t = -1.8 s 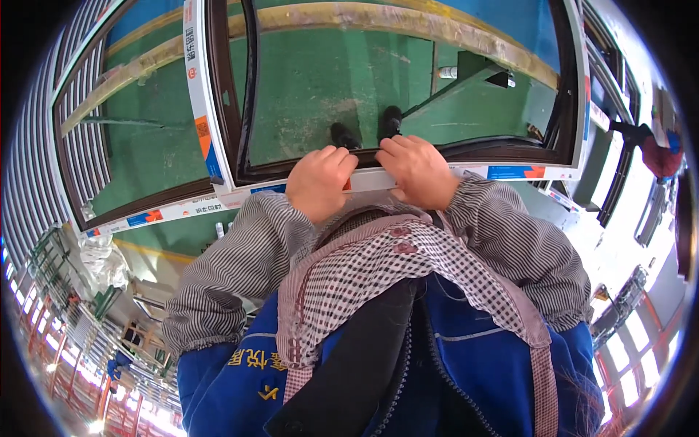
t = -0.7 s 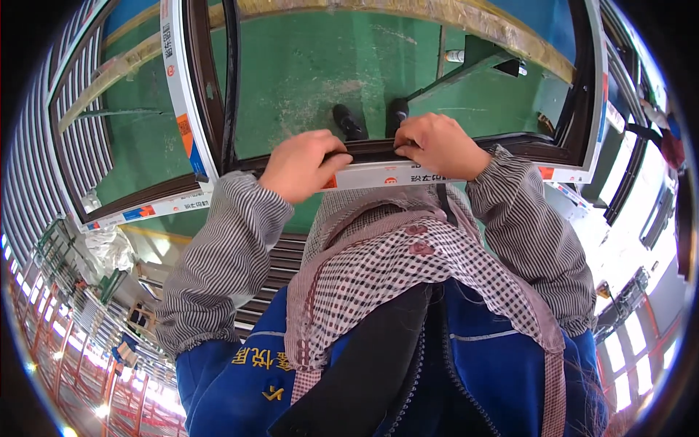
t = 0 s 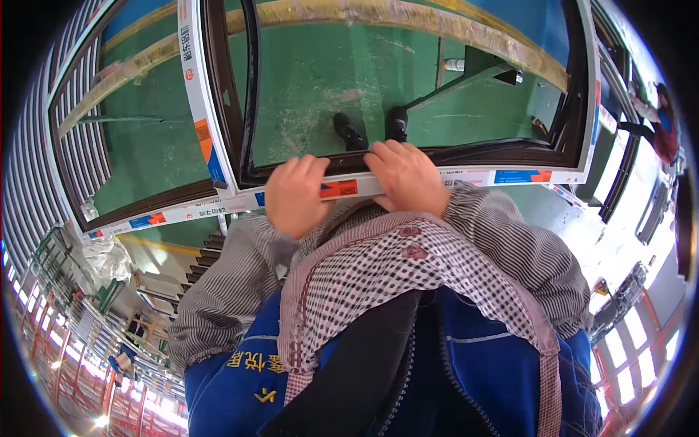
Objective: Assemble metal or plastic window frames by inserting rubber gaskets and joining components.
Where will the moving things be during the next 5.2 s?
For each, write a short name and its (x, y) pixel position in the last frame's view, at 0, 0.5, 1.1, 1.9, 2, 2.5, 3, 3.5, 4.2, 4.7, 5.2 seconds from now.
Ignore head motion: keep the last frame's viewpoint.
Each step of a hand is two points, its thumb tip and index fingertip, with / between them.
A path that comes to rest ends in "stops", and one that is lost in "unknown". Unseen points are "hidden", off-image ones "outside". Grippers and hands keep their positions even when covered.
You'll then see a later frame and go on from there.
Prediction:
black rubber gasket: (347, 162) (362, 162) (501, 143) (521, 70) (527, 101) (547, 158) (551, 156) (554, 159) (563, 150) (556, 157) (561, 158)
left hand: (336, 193)/(332, 163) (341, 191)/(337, 164) (474, 147)/(467, 139) (521, 89)/(505, 69) (527, 114)/(509, 95) (559, 149)/(547, 139) (551, 157)/(539, 148) (555, 165)/(543, 159) (556, 155)/(551, 149) (540, 160)/(537, 157) (542, 159)/(543, 159)
right hand: (381, 194)/(374, 168) (397, 180)/(398, 160) (524, 137)/(523, 132) (538, 76)/(543, 106) (539, 104)/(542, 122) (601, 125)/(593, 121) (580, 150)/(572, 143) (584, 137)/(575, 130) (556, 76)/(552, 81) (549, 97)/(554, 96) (573, 146)/(568, 143)

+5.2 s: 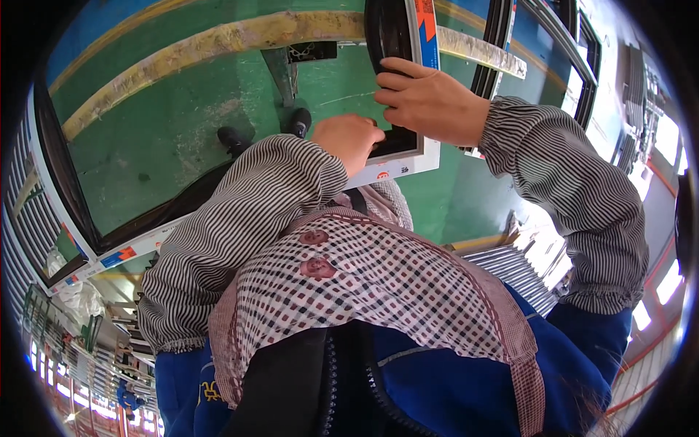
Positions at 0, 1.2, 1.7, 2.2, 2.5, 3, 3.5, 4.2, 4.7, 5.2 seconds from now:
black rubber gasket: (395, 138) (351, 145) (351, 145) (341, 149) (290, 162) (281, 162) (282, 162) (270, 166) (304, 156) (214, 184)
left hand: (364, 147)/(373, 145) (334, 152)/(330, 149) (346, 175)/(332, 157) (323, 185)/(321, 158) (276, 191)/(274, 165) (262, 169)/(256, 168) (262, 170)/(257, 167) (262, 201)/(262, 174) (290, 191)/(286, 165) (195, 195)/(202, 183)
right hand: (410, 116)/(400, 113) (374, 142)/(373, 139) (371, 165)/(371, 145) (361, 173)/(355, 153) (319, 184)/(308, 165) (309, 184)/(304, 160) (316, 183)/(306, 163) (301, 186)/(292, 174) (331, 176)/(329, 166) (227, 183)/(231, 172)

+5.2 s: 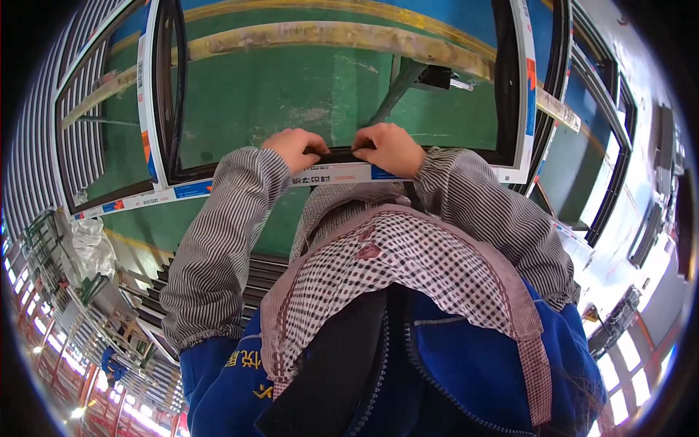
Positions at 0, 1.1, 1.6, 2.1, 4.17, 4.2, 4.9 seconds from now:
black rubber gasket: (340, 154) (341, 156) (312, 158) (291, 160) (327, 144) (327, 145) (224, 168)
left hand: (319, 157)/(324, 151) (330, 179)/(329, 158) (298, 181)/(300, 158) (281, 184)/(284, 159) (317, 171)/(309, 151) (319, 168)/(314, 150) (226, 184)/(213, 163)
right hand: (356, 155)/(358, 149) (350, 178)/(351, 154) (340, 180)/(333, 160) (317, 183)/(309, 166) (347, 164)/(345, 149) (346, 161)/(344, 147) (283, 132)/(288, 120)

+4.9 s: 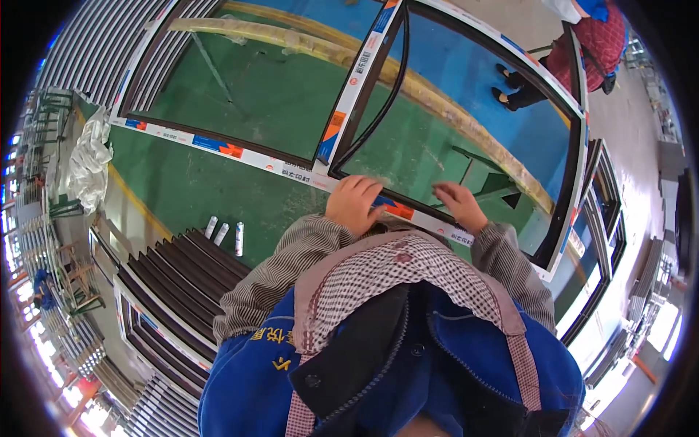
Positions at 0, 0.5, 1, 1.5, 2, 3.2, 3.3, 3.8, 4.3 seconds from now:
black rubber gasket: (388, 196) (380, 92) (370, 74) (367, 73) (365, 74) (365, 71) (365, 71) (365, 72) (364, 78)
left hand: (380, 209)/(379, 185) (356, 141)/(333, 105) (360, 99)/(336, 84) (362, 87)/(341, 75) (359, 85)/(340, 75) (361, 97)/(337, 67) (361, 96)/(337, 66) (358, 92)/(340, 68) (358, 89)/(338, 64)
right hand: (435, 195)/(434, 187) (380, 96)/(378, 100) (370, 69)/(371, 73) (368, 73)/(368, 76) (366, 72)/(365, 75) (364, 71)/(364, 76) (365, 71)/(364, 75) (371, 77)/(370, 75) (368, 74)/(351, 53)

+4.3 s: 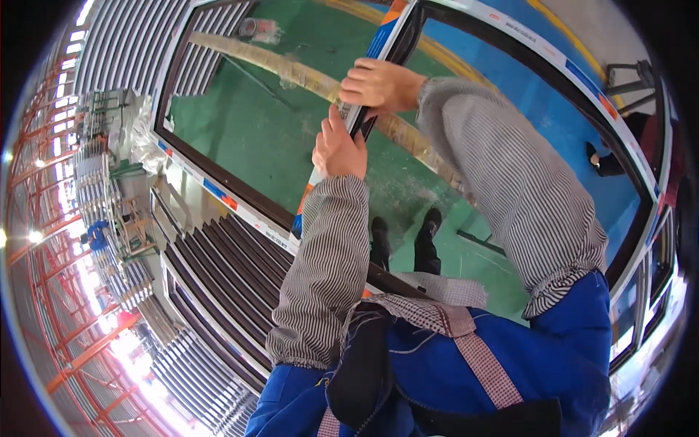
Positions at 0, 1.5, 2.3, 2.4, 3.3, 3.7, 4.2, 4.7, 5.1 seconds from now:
black rubber gasket: (364, 120) (367, 119) (371, 116) (373, 111) (357, 149) (352, 161) (346, 173) (337, 189) (337, 189)
left hand: (359, 133)/(330, 104) (356, 128)/(338, 111) (361, 131)/(337, 104) (363, 126)/(338, 100) (354, 160)/(322, 132) (346, 176)/(317, 149) (345, 181)/(320, 158) (340, 203)/(309, 181) (335, 196)/(313, 182)
right hand: (371, 113)/(342, 91) (365, 117)/(371, 109) (383, 103)/(355, 81) (386, 100)/(352, 79) (366, 141)/(339, 118) (363, 154)/(334, 132) (358, 168)/(329, 150) (347, 183)/(320, 167) (344, 183)/(321, 170)

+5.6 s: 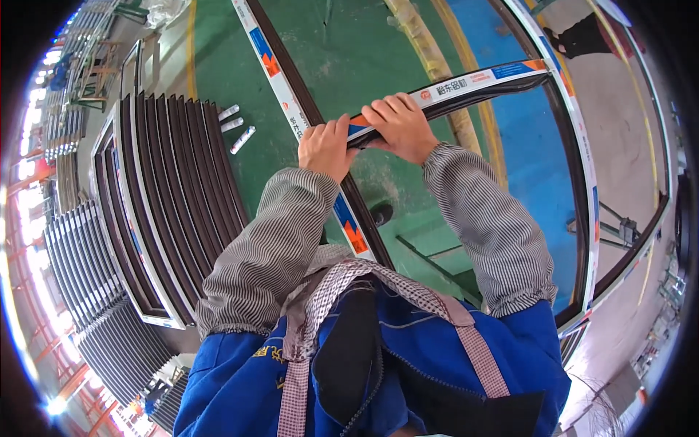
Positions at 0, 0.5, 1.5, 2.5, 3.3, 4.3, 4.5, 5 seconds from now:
black rubber gasket: (365, 140) (363, 142) (345, 147) (373, 140) (358, 181) (382, 239) (382, 239) (433, 347)
left hand: (353, 152)/(345, 117) (351, 147)/(347, 121) (331, 138)/(330, 133) (322, 127)/(327, 95) (334, 180)/(354, 176) (336, 199)/(364, 184) (368, 260)/(394, 244) (415, 346)/(435, 343)
right hand: (375, 143)/(369, 109) (372, 140)/(367, 112) (345, 144)/(346, 123) (365, 175)/(372, 154) (339, 199)/(349, 190) (378, 275)/(396, 277) (400, 318)/(417, 322) (418, 351)/(433, 353)

